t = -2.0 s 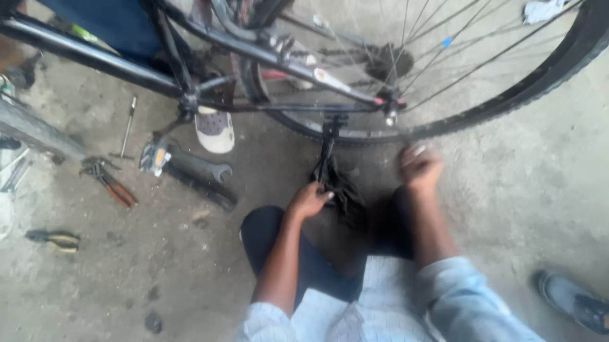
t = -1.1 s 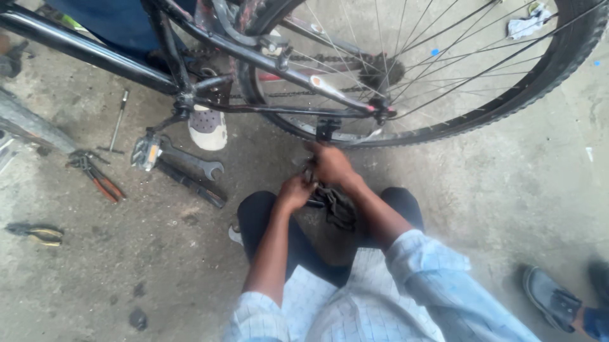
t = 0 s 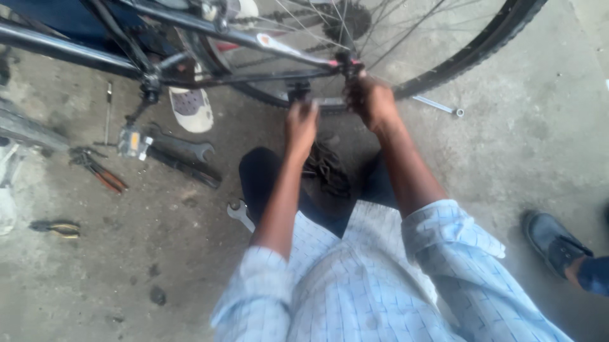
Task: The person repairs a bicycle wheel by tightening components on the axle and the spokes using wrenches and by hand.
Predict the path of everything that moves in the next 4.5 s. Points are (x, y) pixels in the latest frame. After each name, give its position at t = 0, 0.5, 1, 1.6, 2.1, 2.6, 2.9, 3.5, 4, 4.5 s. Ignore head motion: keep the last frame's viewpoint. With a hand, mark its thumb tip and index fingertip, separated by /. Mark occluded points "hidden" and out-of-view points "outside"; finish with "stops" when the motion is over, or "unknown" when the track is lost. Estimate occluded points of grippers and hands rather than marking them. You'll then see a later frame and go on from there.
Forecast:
small axle nut: (353, 76) (354, 74) (359, 73) (359, 75) (362, 86) hidden hidden hidden hidden hidden
left hand: (314, 102)/(314, 108) (275, 161)/(267, 155) (274, 160)/(267, 155) (274, 160)/(268, 154) (319, 109)/(321, 105) (330, 88)/(341, 91) (329, 82)/(343, 85) (335, 79)/(351, 80) (337, 77)/(355, 77) (338, 77)/(359, 77)
right hand: (365, 73)/(352, 83) (355, 76)/(341, 84) (352, 75)/(359, 76) (364, 73)/(353, 81) (370, 82)/(366, 83) (372, 78)/(378, 73) (372, 77)/(380, 72) (374, 80)/(370, 80) (379, 76)/(376, 78) (383, 77)/(371, 80)

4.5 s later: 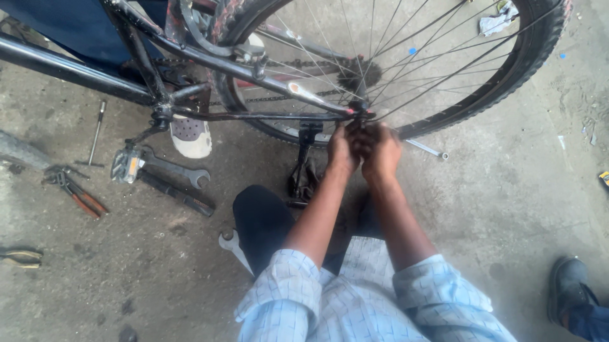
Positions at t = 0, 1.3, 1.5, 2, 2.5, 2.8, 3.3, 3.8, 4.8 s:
thin black wire mudguard stay: (466, 68) (466, 68) (466, 68) (463, 68) (467, 70) (468, 68) (537, 94) (498, 82) (435, 63)
left hand: (340, 121)/(360, 123) (346, 118)/(361, 118) (346, 120)/(357, 119) (358, 123)/(364, 124) (356, 123)/(362, 125) (352, 131)/(360, 131) (305, 104)/(299, 104) (318, 99)/(308, 101) (306, 170)/(335, 154)
right hand: (384, 126)/(373, 127) (361, 130)/(375, 128) (366, 132)/(377, 125) (426, 96)/(405, 93) (425, 99)/(402, 102) (426, 99)/(403, 105) (463, 160)/(459, 179) (516, 15)/(512, 12) (336, 188)/(341, 177)

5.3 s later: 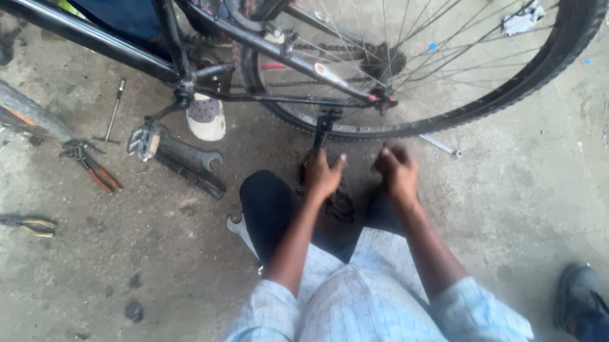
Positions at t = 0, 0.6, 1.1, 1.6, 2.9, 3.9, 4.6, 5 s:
small axle nut: hidden (379, 114) (381, 112) (381, 113) (378, 111) (382, 114) (390, 118) (394, 115)
left hand: (343, 157)/(323, 147) (307, 168)/(302, 167) (306, 166)/(301, 165) (306, 167)/(301, 166) (308, 172)/(301, 169) (288, 110)/(290, 87) (297, 107)/(297, 80) (297, 108)/(297, 80)
right hand: (386, 150)/(386, 144) (378, 116)/(382, 114) (386, 110)/(378, 114) (376, 115)/(382, 116) (376, 149)/(378, 134) (379, 115)/(383, 118) (400, 118)/(388, 126) (391, 111)/(390, 118)

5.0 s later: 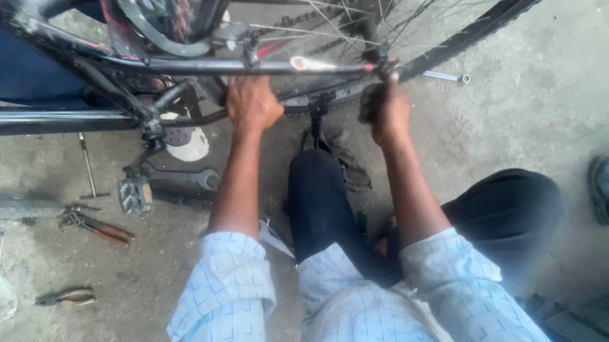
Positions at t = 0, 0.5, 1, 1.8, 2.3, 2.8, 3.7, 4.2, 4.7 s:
silver ring wrench: (442, 76) (442, 76) (442, 76) (442, 76) (442, 76) (448, 77) outside (435, 105) (452, 86)
left hand: (276, 99)/(265, 68) (272, 99)/(263, 75) (273, 101)/(264, 77) (274, 102)/(266, 79) (276, 102)/(265, 87) (276, 104)/(261, 89) (280, 103)/(266, 79) (278, 98)/(270, 78) (281, 102)/(270, 76)
right hand: (382, 71)/(381, 77) (384, 79)/(384, 84) (389, 75)/(387, 79) (392, 74)/(384, 83) (389, 75)/(390, 79) (430, 84)/(439, 65) (588, 69)/(574, 63) (422, 110)/(424, 103) (437, 85)/(437, 83)

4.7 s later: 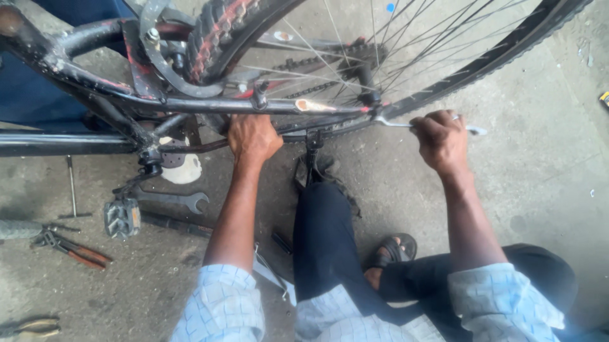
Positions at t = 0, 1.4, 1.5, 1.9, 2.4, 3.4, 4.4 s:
silver ring wrench: (431, 126) (416, 108) (435, 109) (450, 105) (441, 103) (457, 100) (454, 109)
small axle nut: (377, 117) (399, 105) (398, 106) (378, 116) (376, 116) (379, 116) (371, 113)
left hand: (273, 130)/(263, 106) (277, 114)/(271, 93) (279, 120)/(274, 101) (268, 132)/(261, 94) (267, 133)/(262, 100) (266, 130)/(263, 98) (266, 132)/(261, 108)
right hand: (418, 124)/(418, 123) (410, 111)/(407, 107) (411, 117)/(414, 115) (385, 119)/(386, 119) (411, 119)/(426, 107) (424, 120)/(442, 111) (438, 131)/(433, 132)

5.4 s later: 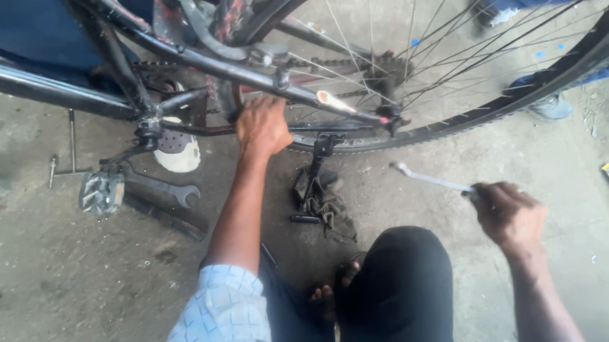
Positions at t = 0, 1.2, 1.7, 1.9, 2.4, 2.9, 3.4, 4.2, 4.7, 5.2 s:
silver ring wrench: (457, 186) (467, 124) (490, 135) (491, 139) (483, 137) (542, 150) (589, 89) outside (460, 46) (398, 73)
small axle nut: (392, 128) (397, 132) (404, 137) (404, 139) (401, 136) (386, 136) (386, 136) hidden hidden hidden
left hand: (272, 128)/(277, 93) (273, 128)/(276, 101) (275, 129)/(275, 115) (271, 132)/(274, 112) (277, 131)/(278, 105) (285, 166)/(294, 137) outside outside outside outside
right hand: (465, 191)/(473, 187) (462, 119)/(502, 124) (479, 142)/(524, 127) (481, 142)/(531, 136) (474, 137)/(513, 138) (515, 142)/(535, 130) outside outside (485, 38)/(481, 46) (422, 71)/(394, 75)

